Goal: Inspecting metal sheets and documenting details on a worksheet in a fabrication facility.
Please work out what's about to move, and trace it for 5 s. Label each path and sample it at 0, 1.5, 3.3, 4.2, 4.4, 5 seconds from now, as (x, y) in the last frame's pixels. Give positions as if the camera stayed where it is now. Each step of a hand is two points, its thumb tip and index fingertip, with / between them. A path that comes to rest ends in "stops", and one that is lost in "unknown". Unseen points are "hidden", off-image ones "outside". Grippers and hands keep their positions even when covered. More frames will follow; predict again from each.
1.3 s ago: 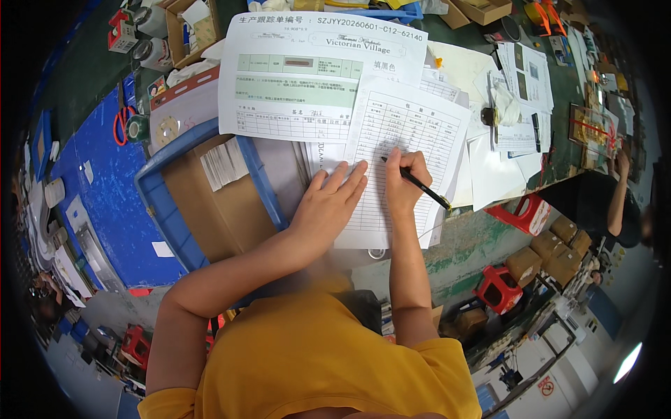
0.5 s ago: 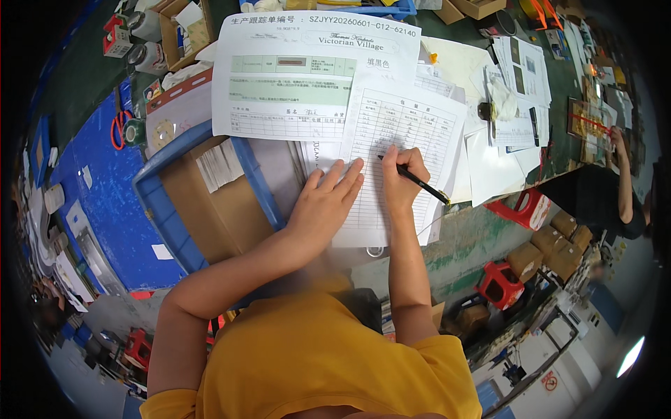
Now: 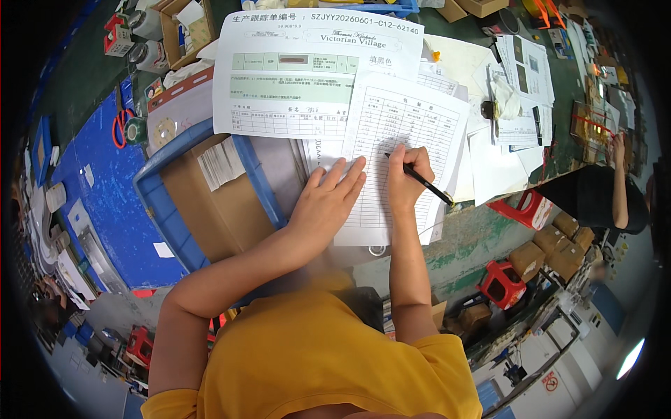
black pen: (419, 179) (439, 182) (437, 180) (443, 181) (448, 182) (493, 187)
white gridded worksheet: (402, 164) (402, 164) (402, 164) (402, 164) (402, 164) (436, 180)
left hand: (340, 199)/(361, 174) (373, 200)/(392, 178) (372, 198)/(390, 178) (370, 203)/(383, 173) (353, 189)/(358, 152) (397, 222)/(390, 208)
right hand: (399, 145)/(404, 166) (419, 149)/(421, 168) (418, 147)/(419, 166) (426, 148)/(429, 168) (432, 149)/(434, 169) (467, 162)/(447, 172)

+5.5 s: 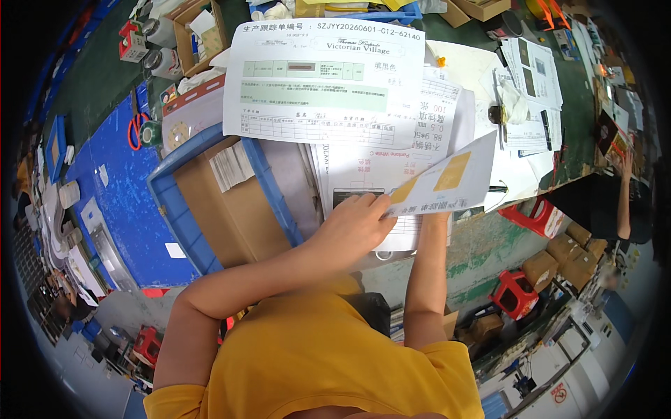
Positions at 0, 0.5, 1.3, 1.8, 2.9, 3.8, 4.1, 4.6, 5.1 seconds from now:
black pen: (495, 190) (494, 190) (452, 193) (441, 190) (441, 192) (433, 185) stops
white gridded worksheet: (442, 185) (443, 186) (388, 174) stops
left hand: (390, 228)/(381, 218) (380, 228)/(383, 217) (325, 198)/(339, 177) (342, 206)/(353, 190) (359, 202)/(386, 175) (355, 204)/(379, 167) stops
right hand: (473, 166)/(454, 179) (471, 165)/(452, 180) (447, 171)/(434, 187) (417, 166)/(424, 171) (418, 163)/(424, 176) (410, 155)/(416, 171) stops

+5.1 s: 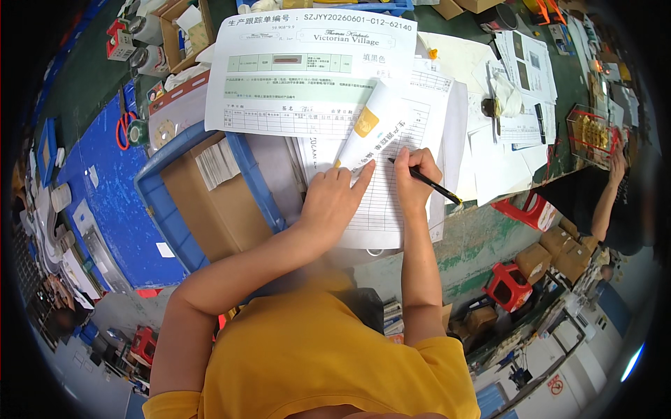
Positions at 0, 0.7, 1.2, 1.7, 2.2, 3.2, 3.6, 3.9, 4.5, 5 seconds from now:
black pen: (426, 180) (426, 180) (427, 180) (445, 186) (447, 188) (457, 193) (457, 191) (458, 192) (449, 188) (446, 185)
white gridded worksheet: (382, 170) (383, 169) (383, 170) (387, 171) (387, 171) (400, 176) (399, 175) (400, 173) (391, 171) (391, 172)
left hand: (345, 197)/(370, 164) (345, 199)/(370, 163) (346, 200)/(371, 162) (343, 194)/(371, 162) (353, 177)/(380, 148) (378, 216)/(391, 203) (373, 212)/(388, 201) (374, 213)/(388, 202) (364, 198)/(377, 179) (359, 194)/(376, 176)
right hand: (402, 149)/(408, 167) (405, 149)/(411, 168) (408, 149)/(413, 169) (424, 153)/(427, 174) (432, 156)/(433, 177) (427, 159)/(433, 180) (425, 157)/(432, 178) (429, 157)/(432, 176) (437, 157)/(434, 177) (425, 154)/(429, 170)

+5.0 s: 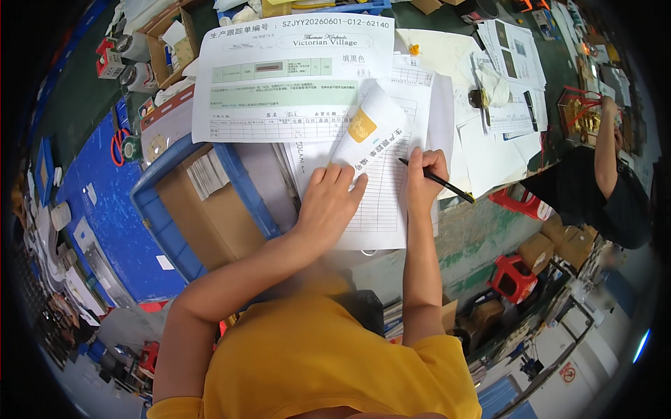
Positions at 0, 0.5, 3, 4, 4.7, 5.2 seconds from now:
black pen: (436, 179) (431, 178) (433, 180) (456, 172) (451, 184) hidden
white gridded worksheet: (380, 171) (378, 170) (378, 171) (379, 165) (366, 160) (377, 145)
white and green production tracking form: (294, 82) (294, 82) (294, 82) (294, 82) (300, 76) (232, 46)
left hand: (348, 195)/(364, 176) (348, 195)/(363, 176) (348, 195)/(363, 175) (351, 197)/(369, 174) (225, 105)/(191, 69) (130, 119)/(128, 110)
right hand: (413, 149)/(418, 166) (407, 149)/(414, 167) (416, 151)/(420, 169) (437, 159)/(436, 174) (397, 200)/(428, 179) (427, 185)/(432, 185)

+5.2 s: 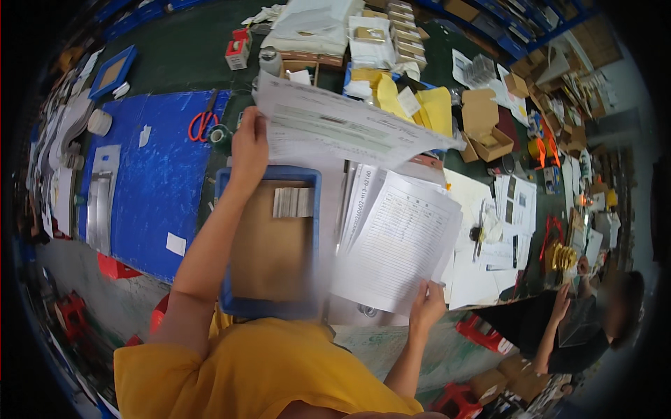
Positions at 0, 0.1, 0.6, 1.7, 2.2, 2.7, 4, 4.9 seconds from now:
white gridded worksheet: (398, 243) (398, 242) (441, 125) hidden hidden hidden hidden hidden
white and green production tracking form: (346, 126) (317, 116) (208, 156) (179, 273) (153, 357) (169, 395) (108, 351) (71, 285)
left hand: (260, 120)/(262, 112) (230, 119)/(233, 114) (152, 210)/(156, 206) (144, 323)/(145, 316) (171, 402)/(170, 398) outside (116, 407)/(115, 405) unknown
right hand: (424, 283)/(426, 284) (431, 278)/(432, 279) (449, 173)/(447, 182) (247, 266)/(248, 253) (151, 330)/(150, 322) (161, 379)/(160, 372) (99, 345)/(101, 343) (109, 280)/(112, 276)

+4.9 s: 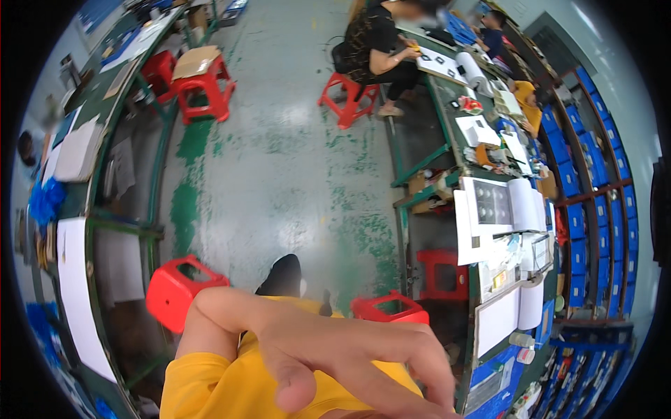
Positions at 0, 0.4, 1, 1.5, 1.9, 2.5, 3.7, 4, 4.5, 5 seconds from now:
white and green production tracking form: (368, 276) (392, 219) (447, 169) (517, 144) (526, 146) (512, 145) (510, 147) (510, 147) (510, 147) hidden
clipboard with papers: hidden (508, 140) (508, 140) (508, 140) (498, 145) (500, 153) (509, 145) (509, 145) (509, 145) hidden
left hand: outside/(493, 413) (399, 65)/(412, 87) (474, 83)/(471, 88) (491, 115)/(489, 117) (494, 123)/(482, 123) (494, 129)/(489, 130) (496, 150)/(499, 155) (471, 186)/(474, 192) (421, 264)/(419, 270) (395, 354)/(393, 357)
right hand: (377, 332)/(379, 330) (403, 245)/(401, 245) (456, 200)/(453, 202) (528, 175)/(526, 181) (531, 169)/(529, 174) (519, 165)/(516, 167) (539, 101)/(547, 103) (538, 113)/(554, 113) (484, 265)/(488, 265) (261, 303)/(257, 300)

